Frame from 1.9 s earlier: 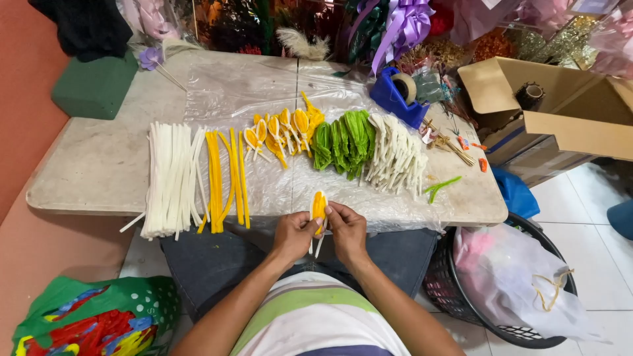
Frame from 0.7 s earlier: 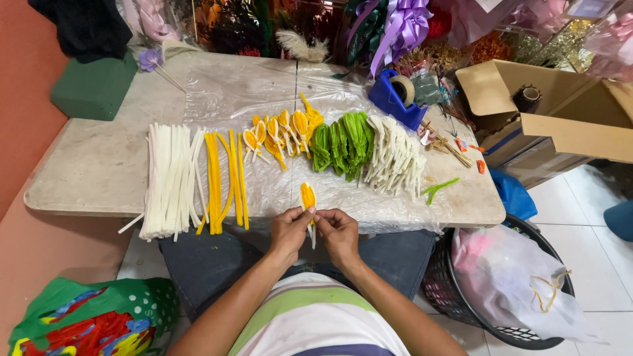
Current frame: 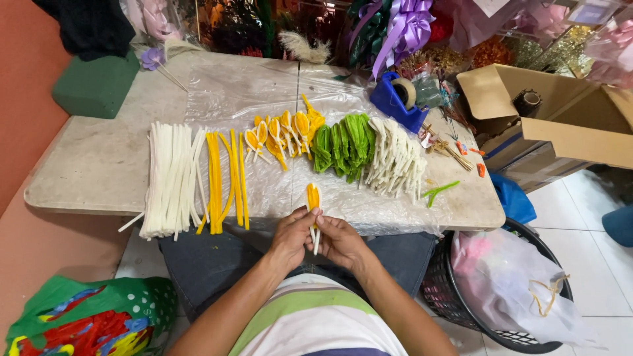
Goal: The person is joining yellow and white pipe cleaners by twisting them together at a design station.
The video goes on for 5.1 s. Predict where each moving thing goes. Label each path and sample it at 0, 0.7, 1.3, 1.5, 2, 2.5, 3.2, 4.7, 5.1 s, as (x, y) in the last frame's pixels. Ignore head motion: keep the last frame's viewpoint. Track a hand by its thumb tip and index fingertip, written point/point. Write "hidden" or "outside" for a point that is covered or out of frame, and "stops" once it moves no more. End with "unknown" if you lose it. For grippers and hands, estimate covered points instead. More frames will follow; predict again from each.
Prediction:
yellow and white pipe cleaner petal: (314, 199) (308, 215) (323, 228) (315, 236) (316, 225) (316, 215) (315, 225) (298, 252) (338, 264)
left hand: (321, 207)/(320, 212) (299, 196)/(304, 208) (323, 230)/(329, 225) (323, 242)/(331, 231) (325, 239)/(322, 241) (310, 218)/(310, 217) (308, 230)/(310, 228) (313, 240)/(310, 247) (323, 250)/(322, 258)
right hand: (315, 216)/(308, 224) (316, 226)/(317, 239) (322, 229)/(327, 241) (325, 235)/(330, 247) (325, 237)/(328, 249) (330, 228)/(328, 229) (321, 231)/(320, 233) (318, 243)/(313, 234) (325, 257)/(321, 259)

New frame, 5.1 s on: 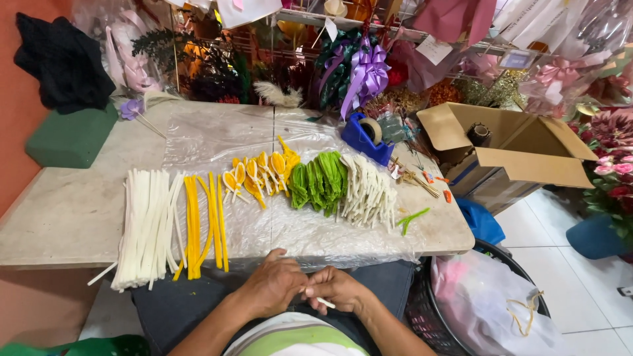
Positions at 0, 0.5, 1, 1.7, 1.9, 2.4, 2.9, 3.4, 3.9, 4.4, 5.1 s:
yellow and white pipe cleaner petal: (318, 299) (292, 235) (307, 251) (318, 250) (308, 238) (298, 256) (296, 261) (297, 263) (294, 261) (292, 257) (295, 262)
left hand: (303, 286)/(302, 294) (297, 246)/(298, 249) (303, 268)/(302, 262) (308, 288)/(312, 268) (305, 271)/(308, 269) (293, 238)/(300, 248) (292, 241)/(291, 249) (292, 242)/(297, 250) (290, 240)/(290, 250) (288, 237)/(288, 247) (295, 243)/(292, 253)
right hand: (305, 292)/(302, 296) (292, 279)/(292, 277) (311, 244)/(309, 251) (319, 239)/(318, 247) (300, 251)/(300, 257) (296, 274)/(300, 283) (290, 274)/(289, 269) (306, 255)/(302, 264) (295, 263)/(293, 265) (289, 275)/(290, 282) (295, 266)/(292, 276)

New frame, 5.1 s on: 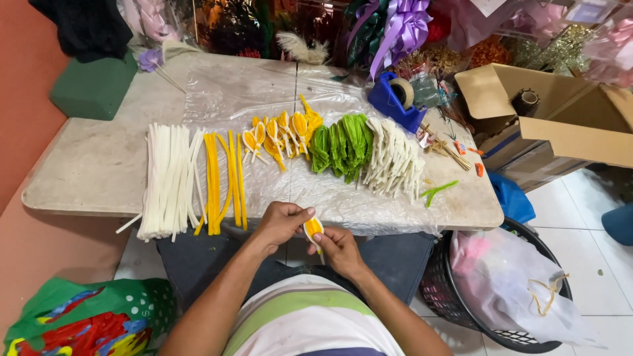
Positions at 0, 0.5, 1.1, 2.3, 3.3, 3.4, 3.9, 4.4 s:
yellow and white pipe cleaner petal: (314, 228) (316, 226) (316, 228) (308, 219) (308, 206) (308, 204) (311, 207) (307, 225)
left hand: (315, 210)/(312, 219) (309, 200)/(319, 210) (315, 204)/(328, 217) (304, 199)/(304, 208) (319, 215)/(313, 212) (319, 212)/(313, 208) (318, 219)/(314, 216) (309, 203)/(313, 211)
right hand: (313, 232)/(310, 242) (313, 228)/(308, 238) (312, 227)/(306, 242) (309, 238)/(308, 242) (313, 229)/(308, 239) (310, 232)/(309, 239) (318, 240)/(317, 222) (308, 242)/(312, 254)

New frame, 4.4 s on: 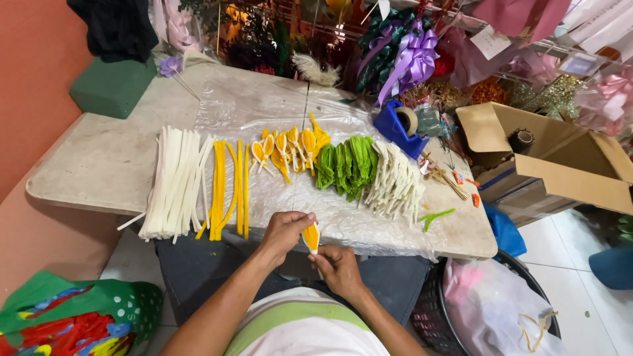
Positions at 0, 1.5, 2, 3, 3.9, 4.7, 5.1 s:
yellow and white pipe cleaner petal: (311, 236) (340, 240) (346, 241) (337, 232) (324, 236) (302, 232) (297, 227)
left hand: (314, 215)/(317, 224) (325, 257)/(328, 254) (330, 261)/(330, 255) (325, 252)/(323, 252) (311, 223)/(311, 223) (304, 211)/(303, 220) (293, 204)/(291, 202)
right hand: (311, 253)/(314, 266) (335, 226)/(333, 231) (338, 227)/(339, 231) (328, 228)/(328, 227) (314, 243)/(310, 243) (309, 247)/(304, 250) (308, 244)/(304, 246)

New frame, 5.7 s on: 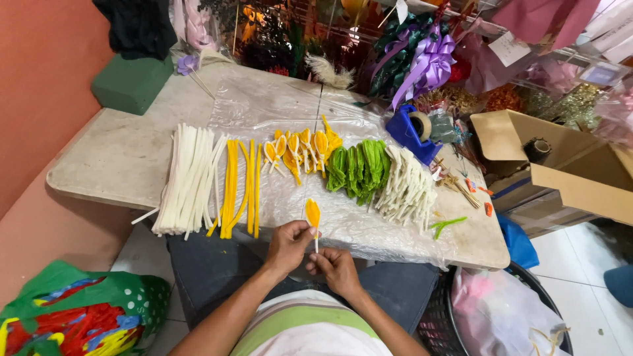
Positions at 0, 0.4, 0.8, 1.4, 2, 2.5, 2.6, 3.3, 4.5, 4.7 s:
yellow and white pipe cleaner petal: (313, 213) (297, 151) (258, 126) stops
pair of yellow pipe cleaners: (251, 188) (251, 188) (251, 188) (251, 188) (249, 185) (291, 192) (294, 192) (359, 215) (332, 228) (338, 223)
left hand: (313, 230)/(318, 234) (296, 167)/(296, 177) (271, 185)/(266, 189) (255, 207)/(247, 202) (246, 196)/(248, 188) (296, 220)/(298, 216) (299, 222)/(301, 219) (320, 240)/(316, 230) (322, 229)/(321, 234) (329, 234)/(332, 235)
right hand: (313, 254)/(310, 264) (321, 264)/(318, 268) (319, 265)/(317, 271) (321, 264)/(318, 269) (321, 264)/(318, 268) (305, 259)/(311, 254) (304, 260)/(311, 254) (338, 222)/(332, 226) (342, 235)/(337, 231) (343, 223)/(338, 224)

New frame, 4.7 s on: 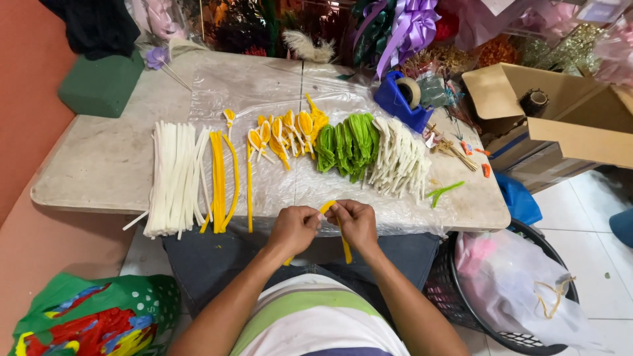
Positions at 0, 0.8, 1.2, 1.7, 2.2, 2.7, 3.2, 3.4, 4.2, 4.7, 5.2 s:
pair of yellow pipe cleaners: (327, 206) (319, 221) (321, 208) (318, 218) (314, 229) (317, 240) (346, 270) (335, 251) (331, 238) (331, 236) (318, 227)
left hand: (319, 219)/(322, 219) (320, 213)/(324, 210) (326, 231)/(330, 225) (315, 225)/(315, 231) (312, 222)/(311, 228) (314, 233)/(307, 241) (325, 245)/(313, 249) (320, 220)/(310, 231) (321, 220)/(314, 210) (317, 220)/(311, 204) (297, 203)/(299, 197)
right hand: (333, 205)/(328, 206) (321, 200)/(317, 193) (324, 207)/(317, 205) (318, 229)/(319, 245) (315, 234)/(318, 240) (315, 241)/(320, 257) (324, 253)/(317, 262) (327, 237)/(318, 239) (324, 228)/(329, 228) (322, 227)/(328, 226) (336, 245)/(328, 239)

